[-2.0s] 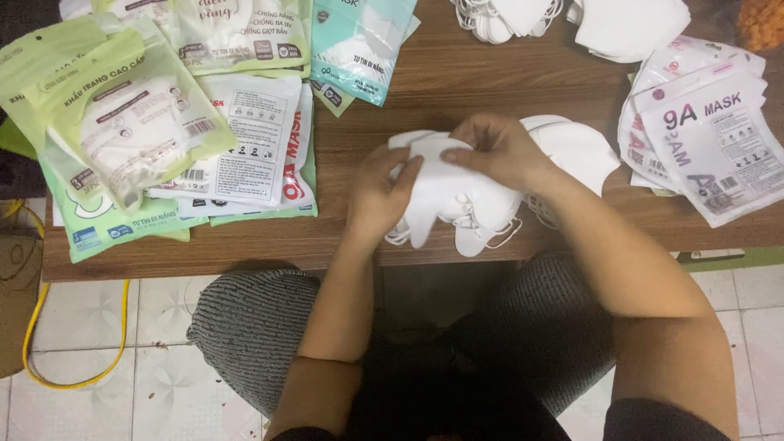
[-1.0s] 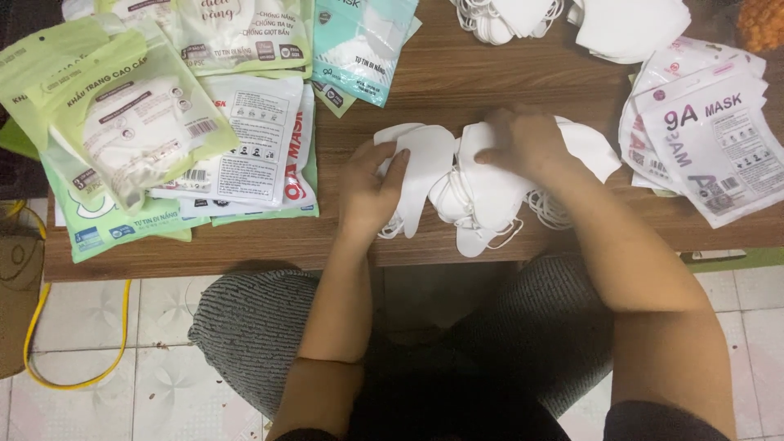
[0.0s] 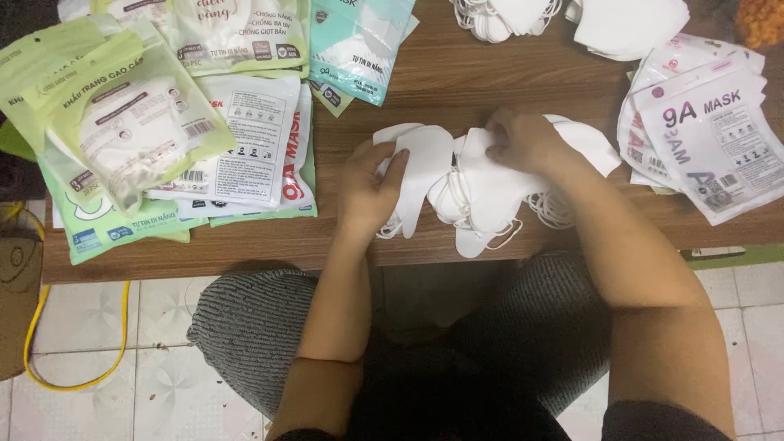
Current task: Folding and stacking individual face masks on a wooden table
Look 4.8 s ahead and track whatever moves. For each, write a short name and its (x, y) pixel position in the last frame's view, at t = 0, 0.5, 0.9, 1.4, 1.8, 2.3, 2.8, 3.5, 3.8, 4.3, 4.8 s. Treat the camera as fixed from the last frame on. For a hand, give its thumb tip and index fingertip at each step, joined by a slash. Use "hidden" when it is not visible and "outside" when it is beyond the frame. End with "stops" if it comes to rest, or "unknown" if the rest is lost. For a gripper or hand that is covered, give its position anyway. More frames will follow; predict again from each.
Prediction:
stack of white face masks: (408, 175) (410, 175) (406, 175) (416, 188) (411, 168) (411, 172) (411, 172) (424, 190) (416, 171) (428, 187) (434, 182)
white folded face mask: (492, 183) (493, 182) (488, 186) (455, 190) hidden hidden hidden hidden hidden hidden hidden
white folded face mask: hidden hidden hidden hidden (494, 187) (495, 186) (477, 186) (459, 209) (443, 184) (442, 193) hidden
left hand: (403, 148)/(398, 147) (403, 149)/(398, 147) (404, 150)/(397, 147) (437, 164)/(428, 160) (407, 147)/(399, 146) (406, 148)/(397, 146) (411, 151)/(404, 149) (445, 167)/(433, 160) (420, 146)/(413, 144) (419, 155)/(418, 153) (415, 158)/(397, 122)
right hand: (493, 151)/(493, 128) (490, 150)/(491, 134) (477, 148)/(480, 139) (447, 157)/(450, 151) (469, 148)/(480, 125) (488, 146)/(491, 125) (475, 150)/(477, 136) (446, 162)/(448, 156) (445, 174)/(445, 159) (442, 170)/(448, 166) (434, 170)/(440, 138)

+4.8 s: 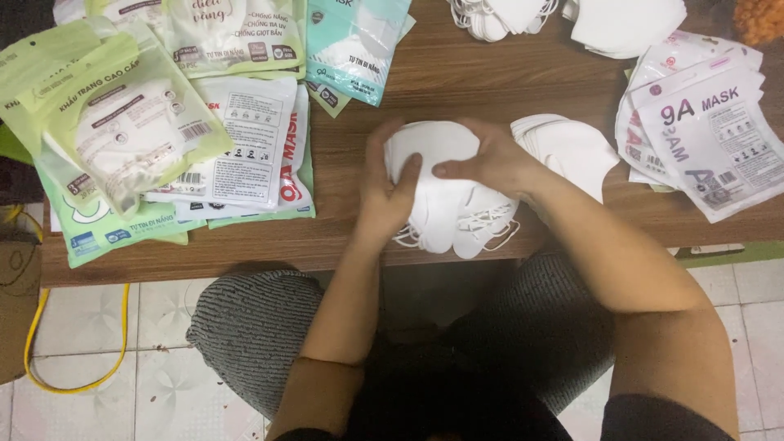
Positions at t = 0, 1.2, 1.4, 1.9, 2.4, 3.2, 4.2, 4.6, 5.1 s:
stack of white face masks: (431, 181) (387, 152) (385, 153) (405, 167) (410, 175) (410, 180) (427, 188) (383, 143) (385, 144)
white folded face mask: hidden (482, 177) (479, 174) (461, 183) (467, 172) (487, 161) (449, 187) hidden hidden
left hand: (412, 158)/(394, 122) (384, 149)/(387, 135) (383, 147)/(385, 135) (421, 163)/(414, 154) (418, 154)/(425, 157) (385, 139)/(417, 149) (424, 170)/(402, 143) (364, 143)/(371, 126) (357, 145)/(359, 130)
right hand: (431, 170)/(437, 137) (481, 146)/(485, 122) (483, 139)/(481, 131) (470, 144)/(464, 138) (495, 124)/(489, 126) (540, 117)/(542, 116) (485, 152)/(486, 165) (493, 123)/(477, 119) (466, 197)/(475, 144)

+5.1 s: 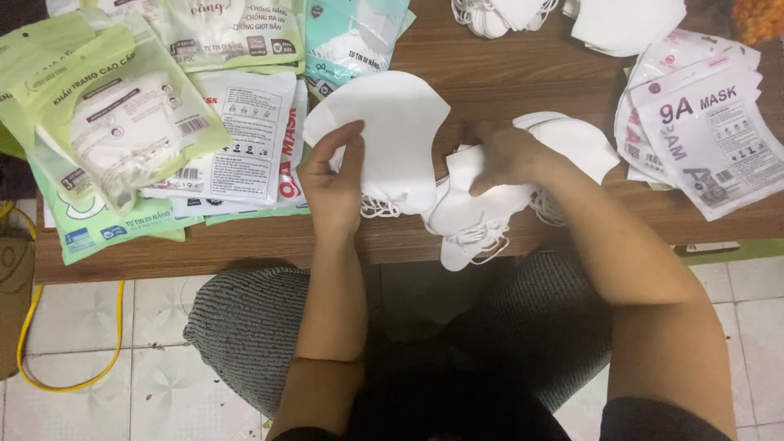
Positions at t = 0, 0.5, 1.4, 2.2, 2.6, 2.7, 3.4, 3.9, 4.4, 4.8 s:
stack of white face masks: (386, 138) (390, 150) (397, 154) (397, 160) (409, 168) (410, 168) (411, 171) (403, 171) (416, 180) (418, 171)
small bunch of white face masks: (478, 194) (537, 186) (584, 170) stops
white folded face mask: (466, 241) (466, 241) (469, 225) (490, 127) (423, 163) (415, 163) hidden hidden hidden hidden
left hand: (358, 139)/(360, 124) (368, 144)/(370, 130) (372, 145)/(376, 132) (382, 146)/(388, 134) (390, 141)/(390, 139) (385, 144)/(380, 135) (365, 151)/(387, 141) (346, 160)/(370, 145) (369, 169)/(378, 154) (377, 159)/(380, 147)
right hand: (466, 192)/(474, 140) (515, 181)/(520, 151) (468, 202)/(462, 172) (509, 109)/(519, 96) (470, 164)/(438, 131) (453, 163)/(431, 127) (430, 195)/(423, 156) (414, 179)/(423, 178) (382, 201)/(389, 202) (401, 194)/(405, 195)

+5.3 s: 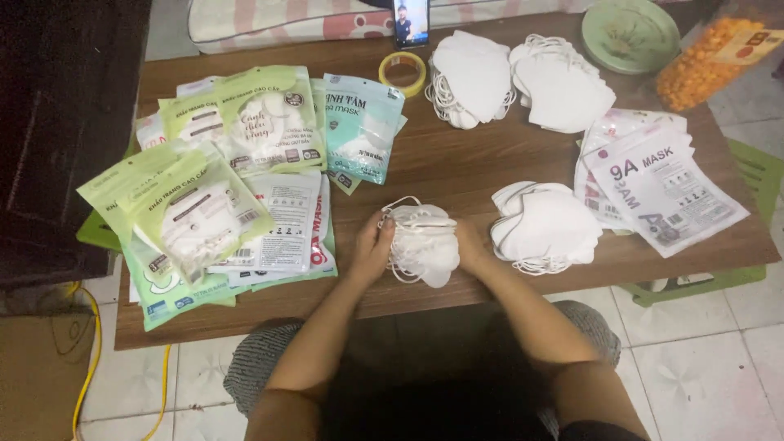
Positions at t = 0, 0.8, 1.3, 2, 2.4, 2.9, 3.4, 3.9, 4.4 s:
stack of white face masks: (423, 243) (425, 249) (402, 237) (389, 232) (389, 239) stops
left hand: (390, 219)/(396, 212) (390, 230)/(400, 235) (405, 254)/(391, 225) (374, 197)/(368, 219) (366, 201)/(381, 222) (362, 213)/(387, 221) stops
right hand: (435, 233)/(436, 234) (430, 233)/(429, 232) (418, 258)/(419, 250) (402, 247)/(402, 221) (419, 238)/(408, 213) (415, 230)/(409, 204) (418, 238)/(417, 196) (421, 236)/(421, 200) (421, 231)/(417, 197)

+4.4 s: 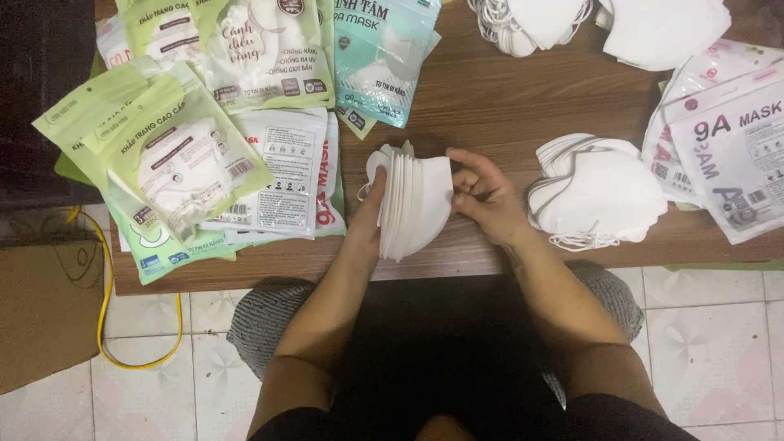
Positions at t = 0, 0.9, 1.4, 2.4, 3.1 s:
right hand: (452, 199)/(449, 153) (449, 199)/(444, 153) (449, 196)/(445, 174) (443, 196)/(445, 157) (438, 199)/(436, 165)

